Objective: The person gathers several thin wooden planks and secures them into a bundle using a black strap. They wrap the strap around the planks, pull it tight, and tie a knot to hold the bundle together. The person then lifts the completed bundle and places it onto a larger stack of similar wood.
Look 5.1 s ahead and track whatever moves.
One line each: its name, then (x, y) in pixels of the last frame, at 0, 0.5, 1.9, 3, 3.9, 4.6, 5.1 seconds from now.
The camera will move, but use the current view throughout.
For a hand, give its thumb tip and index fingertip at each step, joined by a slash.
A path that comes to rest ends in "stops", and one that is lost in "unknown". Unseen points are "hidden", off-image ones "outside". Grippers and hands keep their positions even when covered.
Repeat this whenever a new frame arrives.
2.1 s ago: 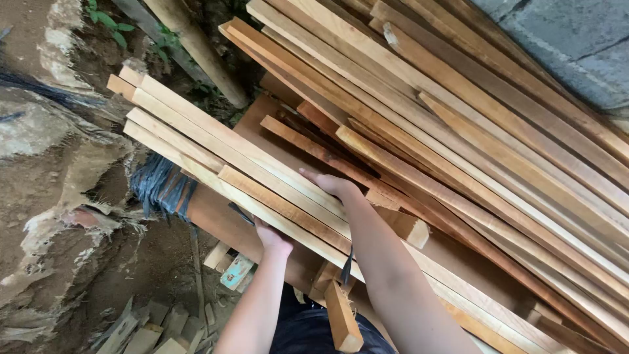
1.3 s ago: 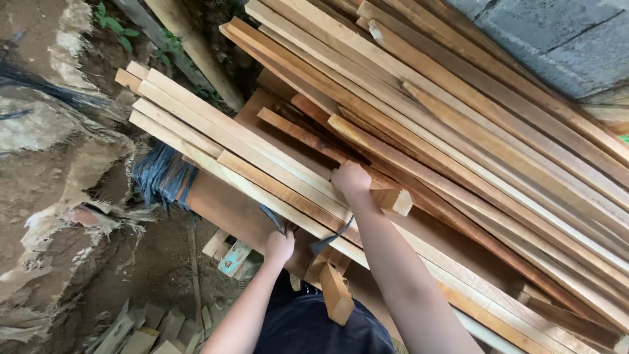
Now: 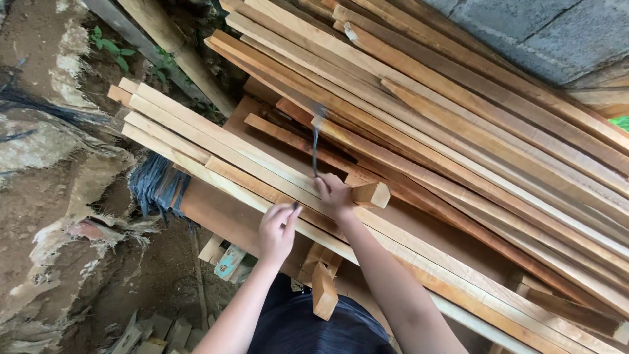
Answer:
black strap: (316, 172) (311, 177) (317, 174) (309, 185) (305, 186) (307, 186) (302, 192)
left hand: (298, 209)/(301, 213) (312, 196)/(314, 198) (315, 173)/(317, 172) (314, 187)/(313, 183) (311, 186)/(307, 179) (306, 187)/(307, 184) (291, 193)/(298, 195)

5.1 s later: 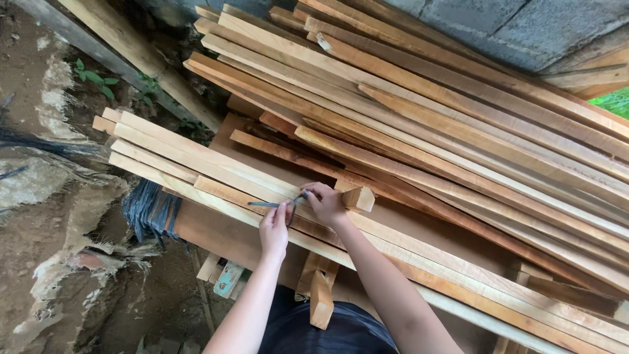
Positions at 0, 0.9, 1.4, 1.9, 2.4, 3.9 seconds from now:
black strap: (295, 202) (306, 194) (307, 198) (305, 200) (305, 200) (296, 208)
left hand: (285, 204)/(291, 204) (305, 206)/(308, 219) (306, 206)/(302, 222) (309, 206)/(304, 217) (310, 208)/(304, 218) (305, 225)/(286, 205)
right hand: (306, 193)/(302, 192) (313, 182)/(315, 192) (310, 181)/(310, 191) (309, 183)/(315, 188) (312, 178)/(318, 187) (311, 176)/(311, 187)

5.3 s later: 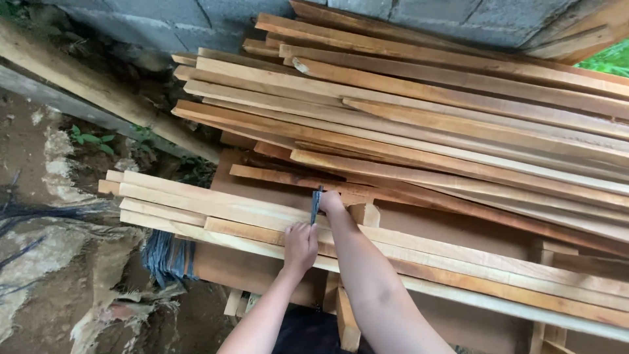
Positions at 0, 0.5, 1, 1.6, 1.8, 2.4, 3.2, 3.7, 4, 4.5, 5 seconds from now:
black strap: (314, 210) (309, 232) (309, 207) (314, 219) (316, 219) (313, 218) (310, 218) (319, 229) (318, 230) (311, 223) (312, 222)
left hand: (319, 224)/(314, 240) (311, 248)/(304, 226) (311, 210)/(312, 217) (315, 229)/(313, 238) (317, 228)/(315, 238) (311, 224)/(313, 233) (307, 198)/(316, 206) (317, 239)/(322, 243) (319, 244)/(321, 249) (298, 214)/(307, 222) (308, 199)/(310, 201)
right hand: (318, 197)/(322, 200) (316, 204)/(320, 212) (315, 203)/(316, 208) (322, 195)/(321, 201) (317, 205)/(323, 210) (314, 211)/(312, 214) (314, 201)/(310, 209) (314, 205)/(321, 212) (313, 203)/(313, 210) (313, 195)/(314, 196) (310, 212)/(310, 219)

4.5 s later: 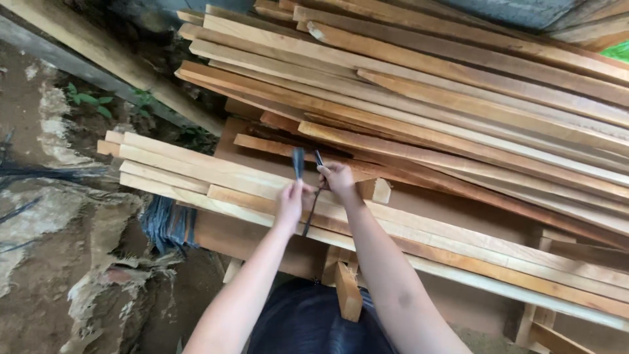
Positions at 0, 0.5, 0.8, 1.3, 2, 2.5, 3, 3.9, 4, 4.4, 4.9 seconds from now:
left hand: (305, 184)/(313, 193) (315, 170)/(317, 173) (308, 188)/(310, 189) (314, 188)/(313, 189) (316, 188)/(314, 187) (319, 184)/(314, 188) (315, 176)/(314, 182) (316, 165)/(312, 165) (316, 165)/(310, 165) (324, 163)/(318, 164) (324, 182)/(315, 178)
right hand: (319, 168)/(321, 169) (317, 183)/(316, 190) (320, 176)/(318, 185) (318, 181)/(325, 176) (319, 192)/(322, 192) (318, 192)/(324, 192) (322, 190)/(328, 192) (318, 208)/(327, 214) (317, 210)/(327, 214) (319, 189)/(324, 188) (321, 168)/(316, 176)

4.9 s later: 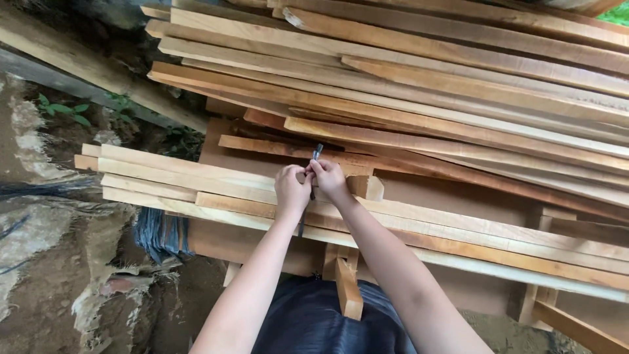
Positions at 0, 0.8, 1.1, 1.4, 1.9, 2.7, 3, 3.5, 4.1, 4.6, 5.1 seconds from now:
black strap: (312, 192) (313, 190) (315, 189) (309, 189) (309, 189) (309, 192) (317, 173) (312, 184) (314, 188) (313, 185) (313, 181)
left hand: (314, 176)/(305, 173) (314, 186)/(308, 185) (314, 183)/(305, 179) (264, 204)/(233, 217) (269, 192)/(269, 212) (278, 210)/(264, 204) (318, 179)/(313, 176) (312, 181)/(312, 180) (315, 174)/(313, 177) (316, 167)/(319, 177) (310, 164)/(313, 175)
right hand: (310, 162)/(305, 170) (315, 155)/(309, 162) (315, 152)/(310, 160) (296, 181)/(317, 190) (282, 191)/(309, 187) (308, 178)/(312, 175) (317, 163)/(316, 169) (311, 181)/(318, 176) (311, 195)/(320, 194) (317, 199)/(317, 192) (309, 180)/(313, 177)

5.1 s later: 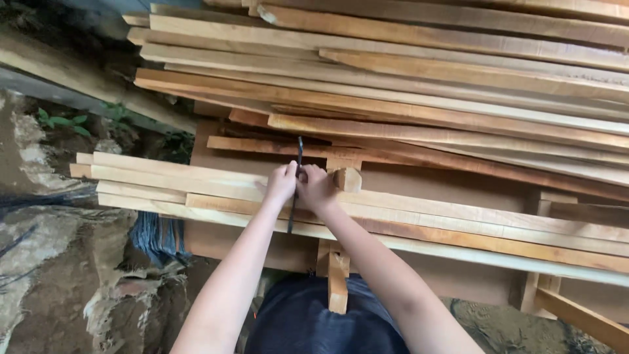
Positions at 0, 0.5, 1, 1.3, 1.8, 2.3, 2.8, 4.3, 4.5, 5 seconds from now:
bundle of thin pale wooden planks: (357, 217) (357, 217) (357, 217) (357, 217) (348, 219) (352, 220) (373, 214) stops
black strap: (297, 182) (294, 177) (291, 183) (287, 201) stops
black strap: hidden hidden hidden hidden hidden hidden hidden (264, 229) (342, 221) (501, 205)
left hand: (293, 166)/(298, 176) (301, 178)/(298, 178) (295, 185)/(292, 185) (268, 215)/(227, 218) (244, 207)/(265, 206) (243, 208)/(265, 208) (256, 225)/(259, 232) (272, 241)/(274, 241) (346, 243)/(349, 236) (470, 234)/(456, 189)
right hand: (295, 182)/(299, 178) (297, 159)/(293, 164) (289, 156)/(286, 163) (266, 180)/(291, 182) (259, 192)/(291, 186) (262, 192)/(290, 187) (252, 187)/(247, 172) (287, 230)/(287, 226) (367, 233)/(365, 229) (508, 230)/(494, 232)

